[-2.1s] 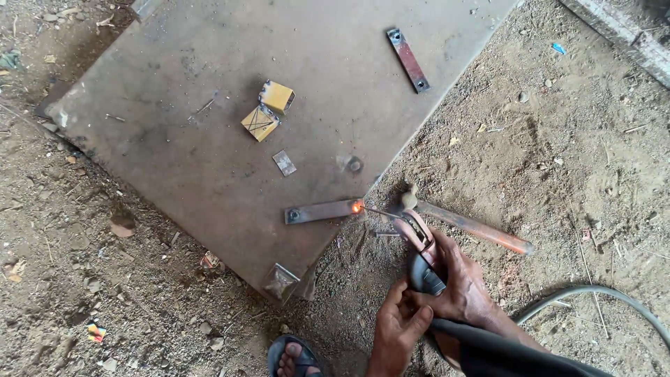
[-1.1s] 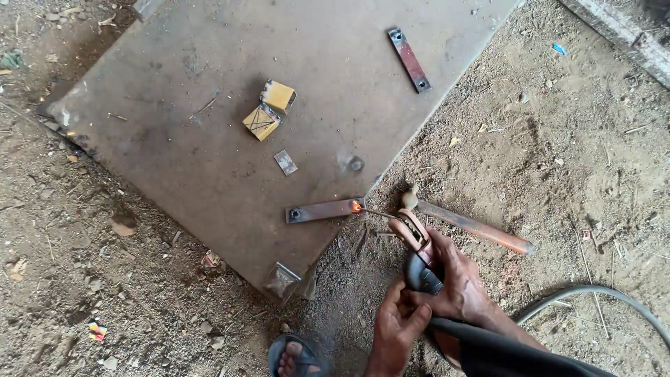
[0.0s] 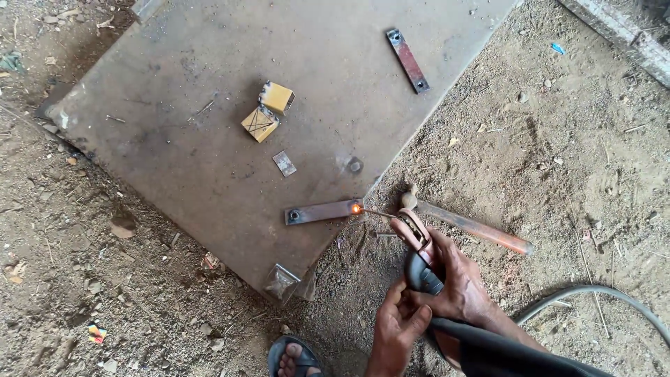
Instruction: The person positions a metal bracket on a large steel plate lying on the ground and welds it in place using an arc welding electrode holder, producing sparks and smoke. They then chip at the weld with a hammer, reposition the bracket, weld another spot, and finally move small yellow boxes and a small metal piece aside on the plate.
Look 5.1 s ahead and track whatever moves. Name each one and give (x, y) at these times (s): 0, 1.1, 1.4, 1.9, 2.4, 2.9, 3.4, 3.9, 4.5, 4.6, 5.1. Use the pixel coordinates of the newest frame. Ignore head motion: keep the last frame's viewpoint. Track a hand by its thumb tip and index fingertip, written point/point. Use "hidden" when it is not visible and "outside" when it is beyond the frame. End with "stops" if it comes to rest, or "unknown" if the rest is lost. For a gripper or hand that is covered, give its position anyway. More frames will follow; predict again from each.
red welding electrode holder: (424, 245) (528, 210) (534, 206) stops
ball-peen hammer: (459, 221) (459, 221) (451, 215) (500, 236) (466, 249) (668, 365) outside (626, 318) outside outside (542, 357)
small metal pin: (386, 235) (386, 235) (385, 232) (386, 273) (409, 374) (421, 369) (379, 279) (376, 256) (373, 234) stops
left hand: (429, 307)/(415, 273) (390, 269)/(385, 243) (386, 246)/(387, 238) (383, 279)/(383, 269) (393, 333)/(389, 327) (394, 331)/(391, 318) (366, 255)/(362, 252) (361, 208)/(361, 210) (363, 221)/(354, 209) (361, 221)/(343, 197) (357, 221)/(335, 193)
right hand: (414, 294)/(431, 227) (536, 200)/(562, 195) (437, 228)/(441, 206) (456, 215)/(461, 197) (418, 209)/(420, 184) (521, 224)/(536, 199) (528, 253)/(539, 220) (495, 243)/(501, 219) (444, 248)/(443, 212) (433, 248)/(426, 214) (433, 236)/(414, 216)

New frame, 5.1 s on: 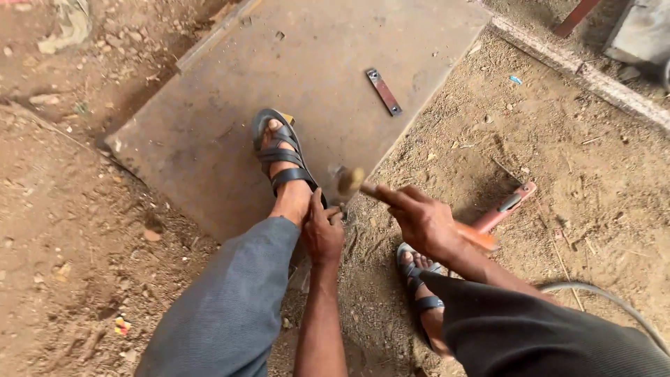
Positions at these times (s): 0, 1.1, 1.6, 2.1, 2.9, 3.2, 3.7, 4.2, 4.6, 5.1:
ball-peen hammer: (398, 202) (392, 168) (383, 216) (384, 225) (445, 235) (440, 235) (428, 226) (411, 187) (411, 199) (398, 196)
small metal pin: (339, 212) hidden (330, 242) hidden hidden hidden hidden hidden hidden (334, 184)
left hand: (338, 214)/(317, 189) (330, 231)/(323, 224) (344, 257)/(340, 252) (355, 260)/(353, 260) (395, 277)/(396, 266) (368, 244)/(370, 235) (323, 206)/(326, 190) (312, 210)/(307, 177) (316, 219)/(314, 199) (314, 208)/(315, 204)
right hand: (391, 211)/(374, 194) (389, 179)/(376, 157) (380, 212)/(367, 207) (371, 230)/(353, 212) (446, 244)/(450, 220) (440, 247)/(440, 225) (423, 239)/(422, 222) (415, 207)/(407, 180) (409, 218)/(404, 195) (401, 214)/(394, 189)

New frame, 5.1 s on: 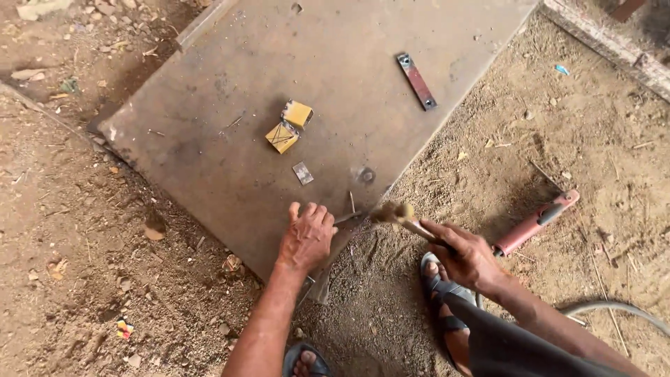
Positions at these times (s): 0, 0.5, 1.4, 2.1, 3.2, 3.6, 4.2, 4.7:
ball-peen hammer: (431, 236) (410, 224) (446, 244) (406, 235) (440, 252) (405, 239) (333, 260) (333, 260)
grey metal bracket with two holes: (338, 220) (336, 224) (340, 229) (342, 235) (311, 216) stops
left hand: (328, 227)/(328, 221) (325, 221)/(323, 225) (330, 233)/(332, 231) (328, 239)/(331, 219) (230, 370)/(213, 337) (212, 374)/(202, 319) (212, 366)/(207, 308) (211, 376)/(208, 313)
right hand: (429, 248)/(425, 221) (408, 202)/(393, 179) (445, 253)/(448, 220) (429, 257)/(429, 227) (443, 244)/(450, 225) (445, 261)/(445, 233) (348, 255)/(335, 232) (355, 254)/(356, 248)

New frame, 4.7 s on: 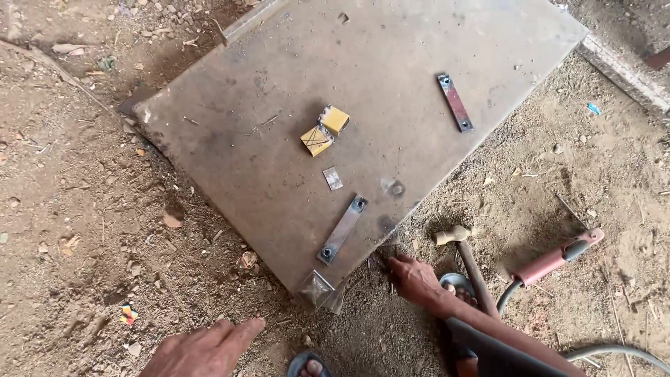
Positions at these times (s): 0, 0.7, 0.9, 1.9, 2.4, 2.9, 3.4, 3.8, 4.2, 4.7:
grey metal bracket with two holes: (343, 228) (340, 229) (353, 236) (356, 240) stops
small metal pin: hidden hidden (375, 213) (394, 235) (403, 245) hidden hidden hidden hidden hidden
left hand: outside/(252, 315) outside/(264, 310) (268, 371)/(267, 307) (280, 364)/(276, 304) (277, 363)/(277, 301) (280, 363)/(278, 299) (278, 366)/(272, 302) (274, 360)/(271, 302) (278, 360)/(276, 299) (273, 360)/(269, 297)
right hand: (386, 272)/(387, 265) (363, 192)/(351, 189) (391, 204)/(373, 201) (410, 218)/(384, 217) (394, 252)/(389, 243) (400, 254)/(394, 237) (402, 253)/(397, 239) (391, 246)/(387, 242) (406, 246)/(401, 222) (375, 248)/(376, 233)

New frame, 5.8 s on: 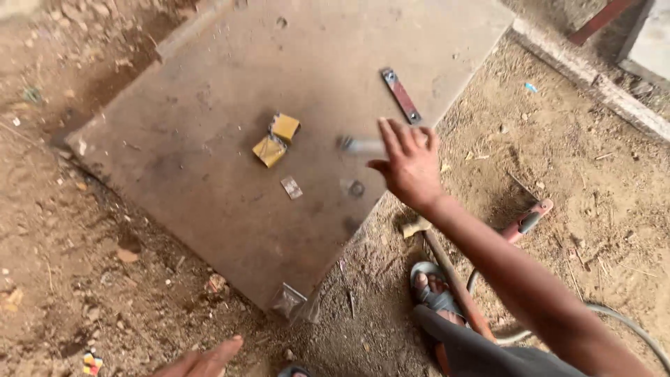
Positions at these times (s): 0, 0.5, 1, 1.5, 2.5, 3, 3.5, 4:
grey metal bracket with two holes: (366, 146) (403, 104) stops
yellow metal box with X marking: (269, 151) (269, 151) (269, 151) (269, 151) (253, 186) (257, 196) (258, 201) (274, 211)
plain yellow metal box: (284, 128) (284, 128) (284, 128) (284, 128) (296, 148) (311, 147) (316, 151) (328, 170)
left hand: outside/(232, 341) outside/(229, 324) outside/(242, 346) (279, 239)/(259, 214) (276, 201)/(232, 167) (279, 212)/(242, 181) (276, 216)/(249, 197) (293, 224)/(265, 207)
right hand: (365, 171)/(373, 141) outside unknown

